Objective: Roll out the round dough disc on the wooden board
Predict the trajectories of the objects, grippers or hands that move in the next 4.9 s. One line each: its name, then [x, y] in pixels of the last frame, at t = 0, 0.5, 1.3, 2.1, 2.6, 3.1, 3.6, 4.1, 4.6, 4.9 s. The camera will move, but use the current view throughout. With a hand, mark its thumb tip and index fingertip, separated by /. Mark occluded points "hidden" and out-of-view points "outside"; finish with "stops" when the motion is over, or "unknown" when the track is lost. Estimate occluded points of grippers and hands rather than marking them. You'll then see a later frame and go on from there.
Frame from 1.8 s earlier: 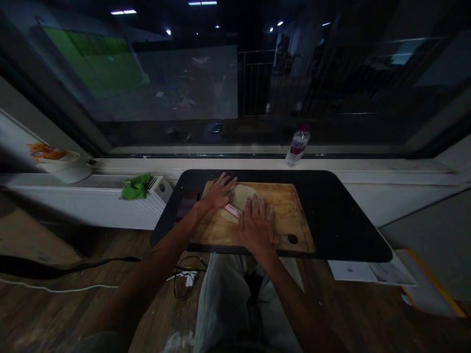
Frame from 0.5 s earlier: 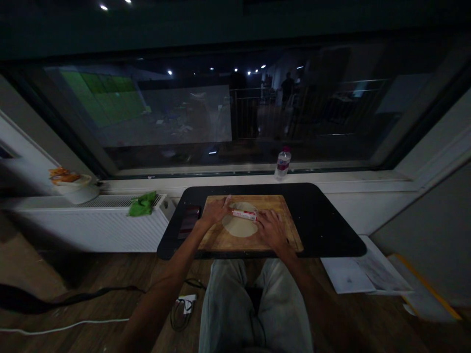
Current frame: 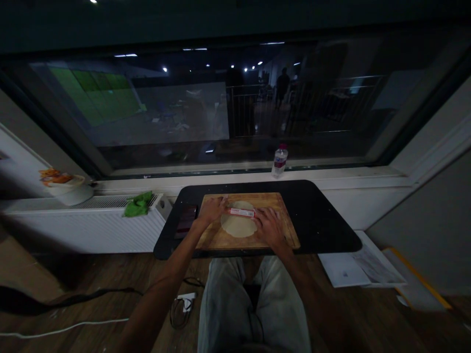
wooden rolling pin with red and white label: [241, 213] [253, 198] [249, 203] [243, 210] [243, 212] [244, 218] [243, 227] [243, 232] [242, 224] [240, 216]
left hand: [227, 201]/[224, 201] [245, 230]/[246, 212] [236, 205]/[234, 207] [227, 203]/[233, 198] [228, 204]/[233, 194] [229, 211]/[229, 202] [227, 223]/[229, 213] [226, 229]/[228, 220] [227, 217]/[225, 208] [226, 201]/[224, 197]
right hand: [254, 216]/[251, 210] [266, 210]/[265, 203] [261, 212]/[260, 205] [253, 200]/[256, 191] [257, 205]/[257, 193] [259, 211]/[260, 201] [261, 223]/[264, 212] [261, 234]/[264, 219] [257, 216]/[257, 207] [251, 201]/[252, 191]

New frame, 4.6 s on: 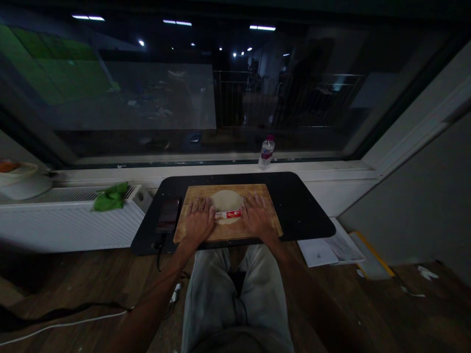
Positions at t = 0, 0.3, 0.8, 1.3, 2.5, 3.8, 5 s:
wooden rolling pin with red and white label: [228, 215] [225, 207] [223, 205] [220, 215] [222, 203] [223, 220] [224, 204]
left hand: [212, 208]/[210, 199] [211, 192]/[210, 188] [214, 187]/[216, 181] [205, 205]/[208, 196] [210, 186]/[211, 180] [210, 219]/[213, 208] [212, 187]/[211, 180]
right hand: [243, 206]/[243, 197] [237, 191]/[238, 182] [239, 195]/[243, 185] [233, 213]/[239, 201] [230, 185]/[232, 178] [235, 218]/[234, 204] [231, 188]/[232, 181]

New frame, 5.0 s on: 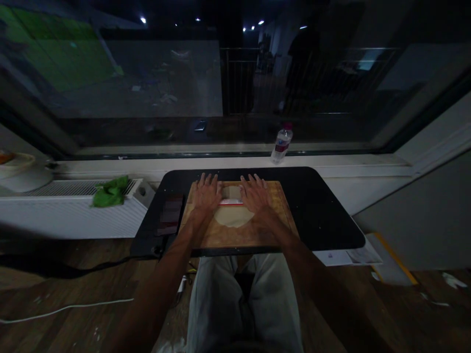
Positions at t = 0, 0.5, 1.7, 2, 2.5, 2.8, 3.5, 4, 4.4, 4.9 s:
wooden rolling pin with red and white label: [232, 203] [231, 196] [232, 212] [235, 206] [233, 200] [233, 196] [233, 187] [234, 195] [235, 201] [238, 204]
left hand: [219, 184]/[217, 176] [219, 172]/[219, 170] [221, 213]/[219, 205] [218, 210]/[220, 200] [222, 192]/[221, 183] [224, 181]/[220, 174] [224, 168]/[224, 168] [223, 182]/[221, 180] [222, 196]/[222, 188] [225, 192]/[229, 186]
right hand: [240, 186]/[242, 177] [240, 172]/[240, 169] [248, 211]/[246, 204] [249, 206]/[244, 200] [244, 192]/[244, 184] [241, 180]/[243, 174] [240, 166]/[242, 168] [239, 180]/[240, 175] [245, 197]/[246, 185] [246, 211]/[250, 198]

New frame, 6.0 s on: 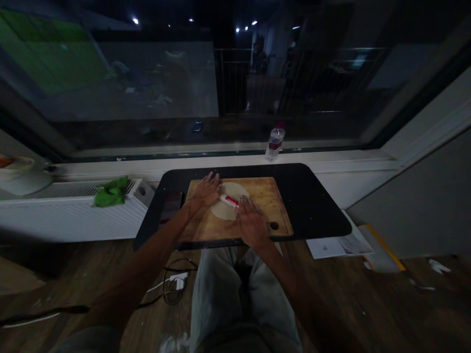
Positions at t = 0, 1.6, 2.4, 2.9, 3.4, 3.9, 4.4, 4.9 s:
wooden rolling pin with red and white label: [230, 201] [245, 190] [243, 196] [247, 196] [245, 200] [245, 200] [250, 197] [247, 204]
round dough disc: [229, 201] [230, 201] [245, 199] stops
left hand: [219, 186]/[220, 177] [219, 203]/[215, 193] [220, 183]/[222, 177] [236, 178]/[237, 170] [240, 177]/[237, 170] [242, 177]/[238, 171] [237, 184]/[236, 175] [232, 193]/[231, 181]
right hand: [238, 211]/[239, 197] [259, 205]/[255, 195] [259, 197]/[254, 195] [261, 190]/[261, 178] [257, 200]/[263, 190] [250, 208]/[258, 195] [265, 179]/[265, 169] [264, 198]/[267, 186]

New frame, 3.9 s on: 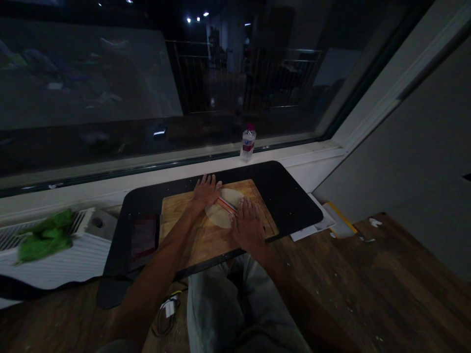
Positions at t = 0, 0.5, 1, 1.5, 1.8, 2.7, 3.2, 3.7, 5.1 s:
wooden rolling pin with red and white label: [227, 207] [231, 202] [229, 211] [228, 216] [227, 221] [225, 225] [228, 212] [225, 214] [216, 212]
left hand: [220, 183]/[215, 177] [216, 191]/[213, 181] [212, 203]/[209, 189] [209, 212]/[206, 200] [208, 218]/[204, 204] [206, 220]/[202, 204] [219, 189]/[216, 181] [225, 189]/[225, 179] [194, 188]/[189, 177]
right hand: [234, 215]/[239, 200] [243, 181]/[242, 171] [245, 202]/[246, 188] [244, 213]/[244, 198] [243, 219]/[243, 205] [240, 229]/[241, 212] [241, 213]/[240, 201] [236, 224]/[234, 208] [235, 230]/[224, 214]

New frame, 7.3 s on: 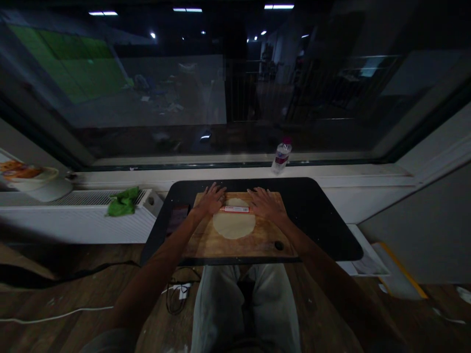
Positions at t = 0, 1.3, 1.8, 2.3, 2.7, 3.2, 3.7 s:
wooden rolling pin with red and white label: [236, 210] [234, 232] [235, 228] [232, 214] [236, 220] [243, 228] [246, 229]
left hand: [221, 197]/[225, 189] [217, 234]/[219, 216] [219, 227]/[216, 212] [217, 211]/[217, 201] [224, 223]/[220, 210] [239, 244]/[231, 222] [244, 249]/[236, 227]
right hand: [249, 202]/[247, 190] [250, 240]/[248, 223] [250, 227]/[246, 212] [239, 201]/[236, 190] [238, 203]/[235, 190] [251, 211]/[245, 200] [257, 216]/[252, 202]

